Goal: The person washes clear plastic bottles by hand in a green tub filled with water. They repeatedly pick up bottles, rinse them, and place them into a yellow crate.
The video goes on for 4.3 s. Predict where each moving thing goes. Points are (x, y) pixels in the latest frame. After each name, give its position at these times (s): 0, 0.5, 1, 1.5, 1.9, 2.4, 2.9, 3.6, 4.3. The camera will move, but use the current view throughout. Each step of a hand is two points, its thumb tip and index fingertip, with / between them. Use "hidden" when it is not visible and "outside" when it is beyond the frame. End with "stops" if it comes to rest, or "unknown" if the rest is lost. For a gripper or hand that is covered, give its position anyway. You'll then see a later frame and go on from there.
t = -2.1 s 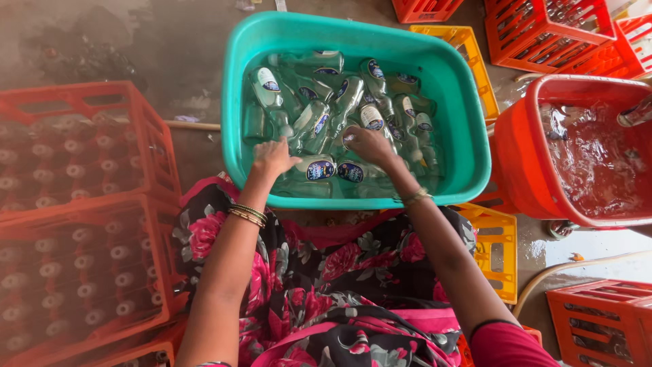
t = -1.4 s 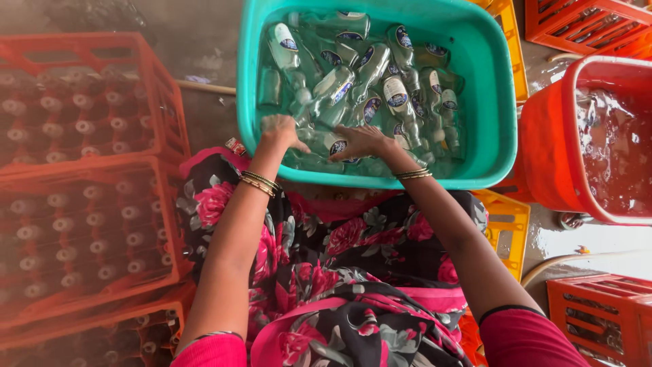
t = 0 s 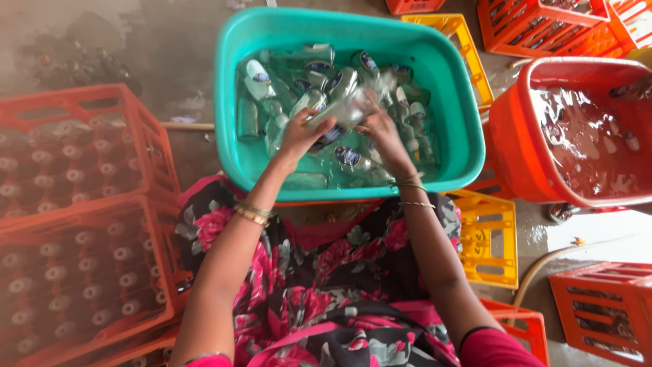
clear bottle with blue and white label: (344, 114) (344, 122) (323, 94) (309, 91) (326, 90) (337, 88) (323, 124) (330, 124) (325, 117)
left hand: (332, 124)/(324, 115) (323, 126)/(316, 125) (324, 136)/(320, 123) (314, 107)/(308, 105) (338, 114)/(322, 97) (292, 81)/(322, 95) (301, 97)/(296, 107) (312, 100)/(307, 93) (306, 95)/(300, 84)
right hand: (362, 124)/(364, 94) (389, 96)/(380, 98) (345, 103)/(336, 65) (360, 101)/(350, 101) (314, 78)/(333, 51) (349, 74)/(359, 52) (364, 139)/(363, 123) (368, 150)/(369, 134) (364, 144)/(362, 131)

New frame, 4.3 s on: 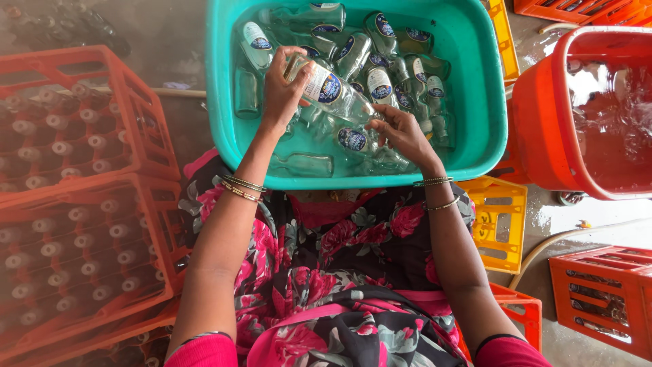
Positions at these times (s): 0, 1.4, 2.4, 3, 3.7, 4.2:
clear bottle with blue and white label: (331, 90) (143, 66) (311, 147) (295, 138) (305, 128) (304, 134)
left hand: (311, 65)/(305, 52) (104, 52)/(88, 38) (282, 143)/(288, 114) (270, 132)/(269, 123) (279, 137)/(274, 128) (284, 127)/(275, 116)
right hand: (373, 121)/(371, 106) (215, 93)/(208, 77) (343, 150)/(344, 127) (316, 147)/(311, 127) (322, 130)/(325, 109) (324, 147)/(322, 132)

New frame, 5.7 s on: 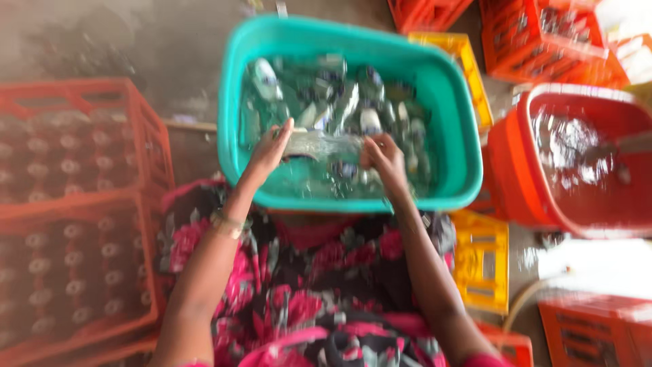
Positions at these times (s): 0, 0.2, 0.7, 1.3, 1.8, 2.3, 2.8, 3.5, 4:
clear bottle with blue and white label: (321, 147) (321, 144) (326, 130) (327, 123) (366, 109) (398, 121) (430, 254) hidden hidden
clear bottle with blue and white label: (371, 124) (371, 124) (371, 124) (371, 124) (371, 124) (371, 124) (371, 124) (362, 131) (364, 103)
left hand: (289, 117)/(290, 133) (288, 115)/(294, 137) (308, 113)/(304, 115) (336, 109)/(311, 103) (405, 106)/(370, 81) (421, 156)/(409, 93) (288, 147)/(295, 110) (346, 149)/(365, 142) (365, 126)/(356, 109)
right hand: (369, 138)/(367, 138) (370, 141)/(371, 145) (380, 145)/(373, 144) (364, 144)/(347, 151) (360, 139)/(345, 140) (426, 142)/(412, 144) (459, 244)/(464, 252) (395, 231)/(399, 217) (472, 213)/(470, 200)

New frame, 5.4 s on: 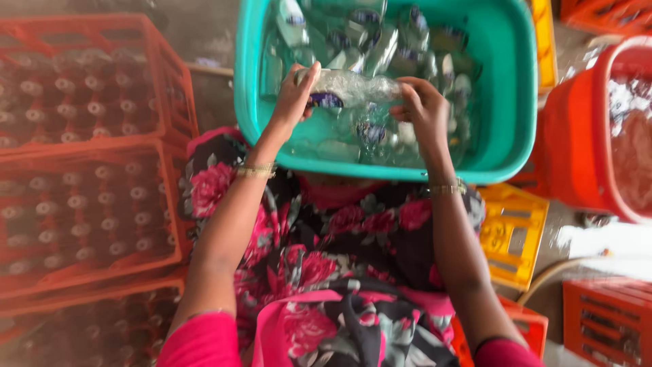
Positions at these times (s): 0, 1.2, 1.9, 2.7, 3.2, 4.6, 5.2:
clear bottle with blue and white label: (351, 90) (327, 78) (324, 77) (337, 95) (306, 60) (320, 75) (348, 79)
left hand: (318, 70)/(314, 77) (316, 63)/(302, 44) (312, 65)/(299, 44) (286, 67)/(306, 73) (322, 84)/(307, 69) (316, 103)/(300, 70) (345, 108)/(333, 64)
right hand: (406, 91)/(402, 84) (380, 109)/(376, 98) (379, 108)/(373, 101) (408, 72)/(385, 91) (341, 130)/(345, 124) (328, 110)/(335, 122) (368, 61)/(373, 48)

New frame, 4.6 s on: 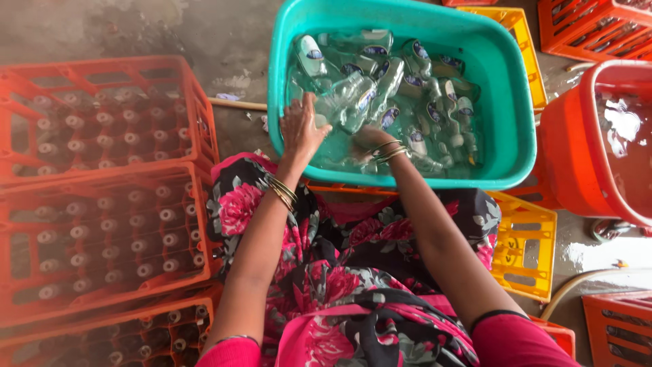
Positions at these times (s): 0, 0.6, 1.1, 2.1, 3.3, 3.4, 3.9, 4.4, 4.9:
clear bottle with blue and white label: (331, 104) (360, 105) (386, 84) (458, 206) hidden hidden hidden hidden hidden
clear bottle with blue and white label: (391, 151) (391, 151) (391, 151) (391, 151) (366, 143) (363, 143) (355, 147) (354, 143) (380, 104)
left hand: (329, 128)/(314, 99) (359, 129)/(347, 91) (331, 112)/(321, 90) (273, 135)/(267, 102) (340, 160)/(342, 132) (339, 160)/(338, 131) (332, 169)/(345, 134) (330, 163)/(345, 130) (363, 145)/(360, 98)
right hand: (340, 135)/(346, 146) (379, 86)/(382, 76) (434, 95)/(417, 92) (472, 203)/(485, 201) (428, 149)/(423, 138) (389, 146)/(385, 131) (363, 155)/(363, 140) (361, 151)/(358, 132) (388, 110)/(394, 79)

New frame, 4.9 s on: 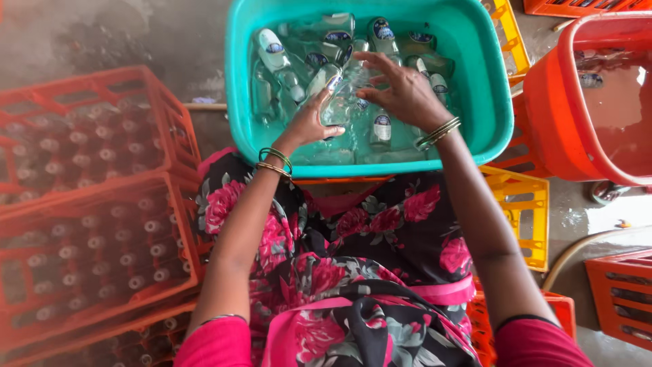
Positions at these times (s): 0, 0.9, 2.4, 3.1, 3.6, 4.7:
clear bottle with blue and white label: (344, 92) (341, 106) (322, 98) (322, 86) (297, 91) (318, 106)
left hand: (344, 133)/(335, 86) (311, 88)/(307, 104) (309, 82)/(300, 77) (315, 101)/(305, 68) (292, 77)/(285, 78) (313, 121)/(300, 92)
right hand: (359, 96)/(361, 63) (381, 89)/(385, 98) (372, 96)/(367, 118) (364, 105)/(354, 125) (353, 132)/(363, 135) (350, 101)/(347, 113)

